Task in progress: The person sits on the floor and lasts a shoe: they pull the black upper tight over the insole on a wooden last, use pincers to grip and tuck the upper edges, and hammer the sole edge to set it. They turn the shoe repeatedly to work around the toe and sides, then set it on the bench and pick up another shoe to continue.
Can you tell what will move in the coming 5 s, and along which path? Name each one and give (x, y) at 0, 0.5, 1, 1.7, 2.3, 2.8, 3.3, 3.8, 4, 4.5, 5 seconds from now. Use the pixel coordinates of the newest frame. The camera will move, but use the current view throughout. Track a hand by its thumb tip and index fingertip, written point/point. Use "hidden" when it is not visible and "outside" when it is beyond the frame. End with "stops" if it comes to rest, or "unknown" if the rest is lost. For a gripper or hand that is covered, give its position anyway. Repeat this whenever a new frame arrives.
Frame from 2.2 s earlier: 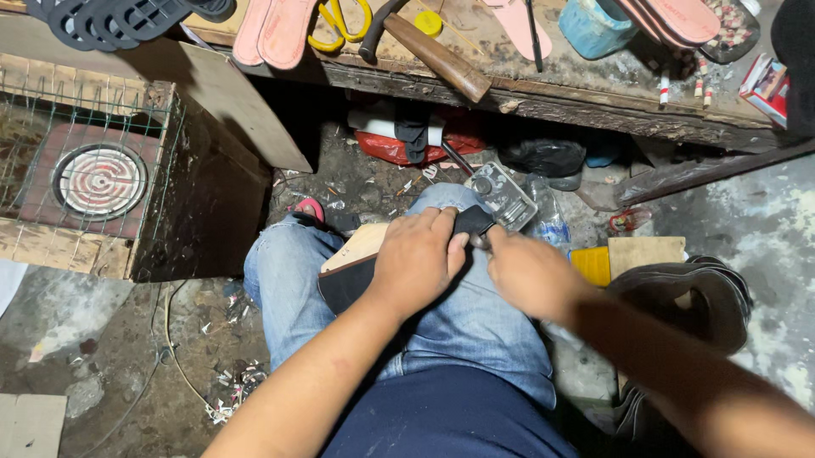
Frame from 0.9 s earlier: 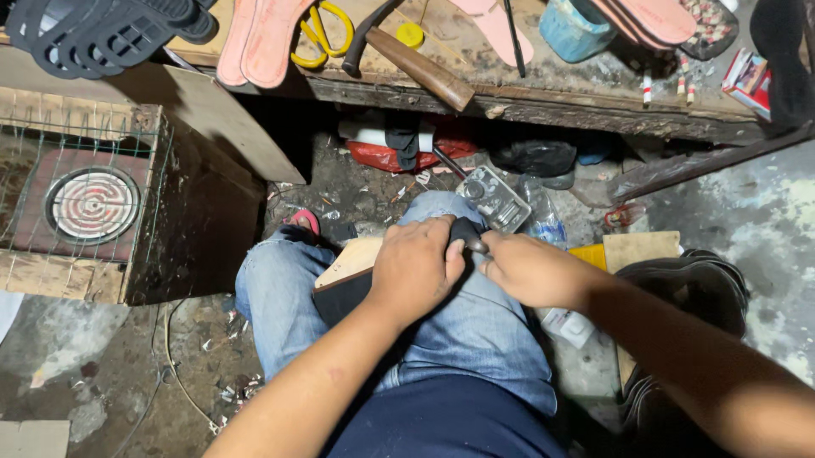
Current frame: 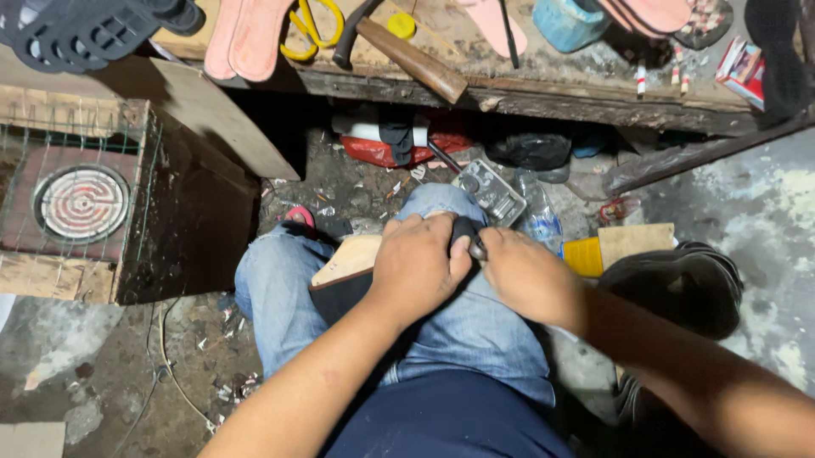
black shoe on wooden last: (363, 274) (367, 273) (432, 238) (373, 274) (366, 274) (368, 271) (444, 240) (447, 245) (444, 247) (430, 229) (418, 218)
grey-handled metal pincers: (479, 252) (480, 258) (457, 257) (480, 284) (483, 262) (475, 274) (472, 254) (479, 261) (473, 272) (454, 299) (490, 41)
left hand: (468, 246)/(453, 225) (470, 249)/(461, 221) (441, 244)/(447, 215) (465, 272)/(470, 235) (458, 263)/(459, 227) (461, 262)/(466, 230) (442, 254)/(449, 219) (449, 262)/(451, 231) (448, 261)/(445, 235) (440, 231)/(435, 221) (417, 223)/(406, 202)
right hand: (490, 262)/(489, 244) (487, 269)/(493, 256) (479, 261)/(481, 257) (510, 312)/(507, 290) (498, 291)/(499, 265) (493, 293)/(490, 276) (479, 280)/(492, 254) (482, 290)/(504, 263) (462, 302)/(486, 304) (423, 315)/(434, 317) (474, 61)/(495, 10)

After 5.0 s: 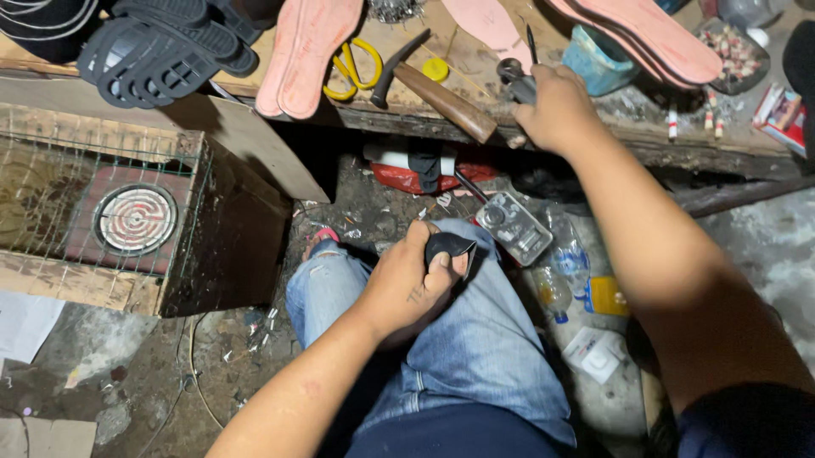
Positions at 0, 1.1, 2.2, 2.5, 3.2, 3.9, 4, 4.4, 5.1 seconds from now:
black shoe on wooden last: (443, 252) (389, 279) (386, 284) (335, 265) (281, 249) (309, 255) (286, 269) (65, 393) (97, 297)
wooden-handled hammer: (436, 97) (490, 197) (444, 137) (422, 94) (431, 104) stops
left hand: (441, 257)/(432, 235) (348, 190)/(392, 200) (376, 224)/(383, 206) (319, 236)/(308, 202) (256, 263)/(247, 210) (324, 357)/(282, 296) (299, 369)/(254, 317) (118, 437)/(67, 446) (98, 311)/(80, 316)
right hand: (503, 103)/(525, 58) (438, 252)/(447, 217) (456, 175)/(462, 127) (435, 125)/(437, 76) (407, 203)/(401, 187) (330, 284)/(306, 262) (311, 295)/(288, 277) (292, 315)/(285, 295) (278, 310)/(273, 293)

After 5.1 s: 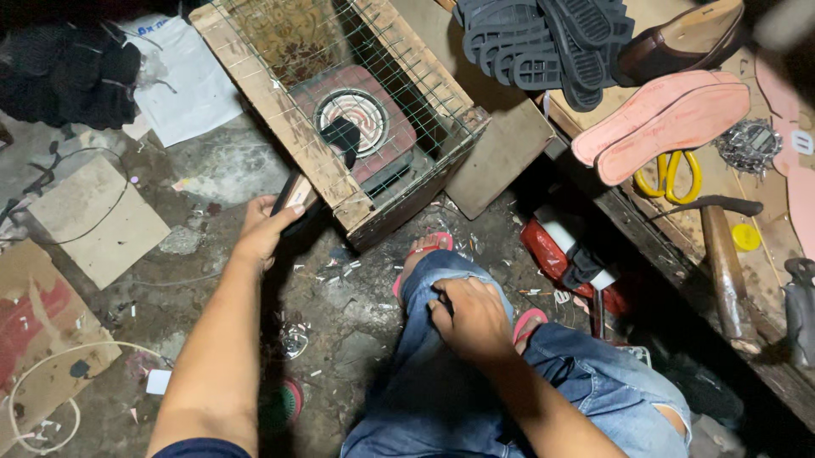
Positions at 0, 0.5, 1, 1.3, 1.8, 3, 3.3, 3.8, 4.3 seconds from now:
black shoe on wooden last: (312, 176) (339, 155) (337, 153) (339, 153) (339, 153) (544, 342) (488, 335) (468, 332) (502, 340)
grey-handled metal pincers: (802, 305) (802, 305) (802, 305) (802, 305) (802, 305) hidden hidden (804, 292) (772, 374)
left hand: (312, 191)/(282, 176) (326, 174)/(299, 170) (323, 174)/(299, 172) (325, 172)/(301, 172) (326, 172)/(302, 173) (452, 391)/(444, 278) (524, 382)/(486, 299) (445, 309)/(436, 250) (504, 321)/(498, 272)
right hand: (432, 307)/(436, 287) (431, 305)/(436, 286) (429, 304)/(435, 287) (430, 305)/(434, 286) (429, 304)/(435, 287) (546, 326)/(599, 316) (489, 388)/(520, 340) (771, 297)/outside (763, 348)/(737, 311)

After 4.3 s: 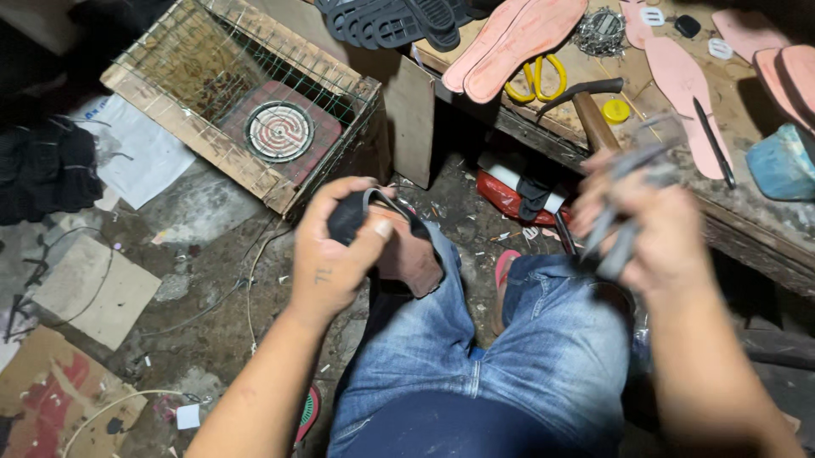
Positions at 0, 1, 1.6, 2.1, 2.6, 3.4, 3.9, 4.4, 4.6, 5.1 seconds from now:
black shoe on wooden last: (388, 242) (419, 316) (430, 274) (395, 255) (397, 272) (428, 259) (504, 264) (464, 253) (437, 251) (465, 260)
grey-handled metal pincers: (624, 204) (498, 376) (472, 297) (456, 307) (471, 324) (481, 293) (546, 288) (497, 267) (463, 267) (486, 293)
left hand: (382, 224)/(369, 188) (439, 356)/(448, 310) (453, 278)/(426, 242) (392, 244)/(375, 205) (406, 280)/(396, 254) (455, 282)/(433, 225) (516, 285)/(510, 236) (488, 288)/(474, 219) (454, 268)/(440, 214) (463, 275)/(468, 240)
right hand: (614, 186)/(594, 165) (505, 393)/(466, 384) (450, 296)/(462, 275) (443, 331)/(421, 315) (466, 324)/(427, 317) (467, 322)/(453, 290) (547, 315)/(541, 261) (481, 281)/(500, 251) (456, 279)/(470, 251) (504, 355)/(515, 309)

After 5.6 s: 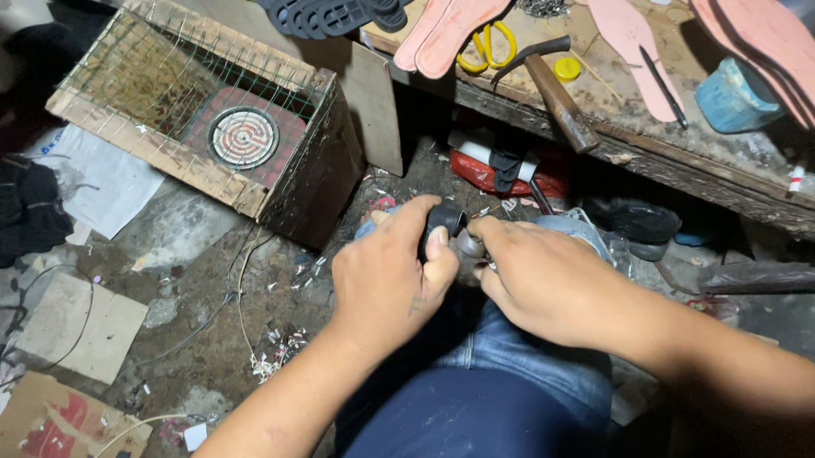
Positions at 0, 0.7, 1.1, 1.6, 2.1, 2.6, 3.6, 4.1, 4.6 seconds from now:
black shoe on wooden last: (439, 223) (427, 227) (430, 230) (405, 216) (412, 234) (420, 230) (421, 239) (410, 253) (404, 244)
grey-handled metal pincers: (472, 247) (451, 259) (461, 250) (431, 241) (439, 271) (447, 251) (443, 261) (435, 291) (429, 272)
left hand: (441, 236)/(432, 201) (421, 236)/(425, 199) (430, 248)/(420, 213) (405, 222)/(398, 194) (407, 245)/(400, 217) (420, 244)/(412, 214) (415, 257)/(412, 224) (411, 259)/(409, 242) (410, 251)/(402, 231)
right hand: (488, 278)/(480, 243) (460, 315)/(466, 272) (476, 283)/(473, 252) (425, 257)/(441, 239) (449, 304)/(444, 274) (435, 266)/(452, 249) (439, 284)/(447, 270) (446, 331)/(446, 292) (432, 287)/(442, 267)

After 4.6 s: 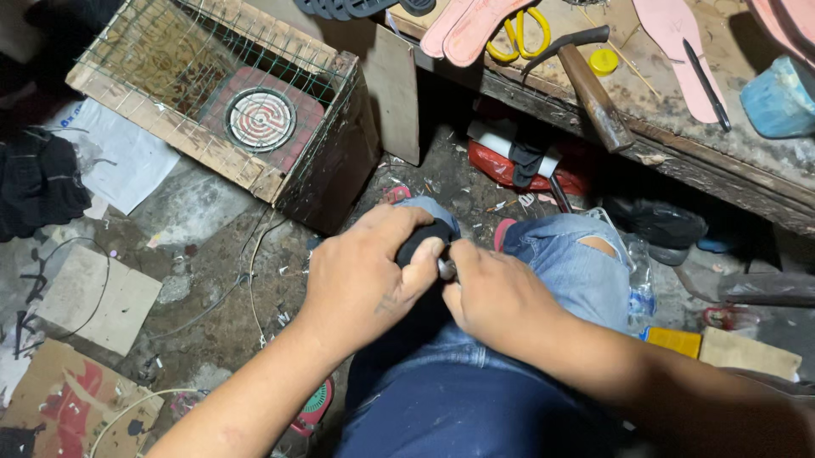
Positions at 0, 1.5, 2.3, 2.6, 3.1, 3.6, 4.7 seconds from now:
black shoe on wooden last: (425, 243) (420, 257) (458, 252) stops
grey-handled metal pincers: (447, 270) (437, 293) (434, 283) (443, 294) (445, 274) (445, 288) (442, 304)
left hand: (431, 251)/(423, 229) (416, 283)/(409, 248) (429, 260)/(428, 240) (424, 251)/(422, 231) (429, 257)/(421, 235) (424, 258)/(411, 243) (427, 262)/(406, 251)
right hand: (449, 286)/(460, 265) (432, 304)/(452, 294) (436, 320)/(437, 302) (436, 305)/(419, 292) (443, 290)/(450, 274) (436, 305)/(432, 301) (432, 294)/(416, 296)

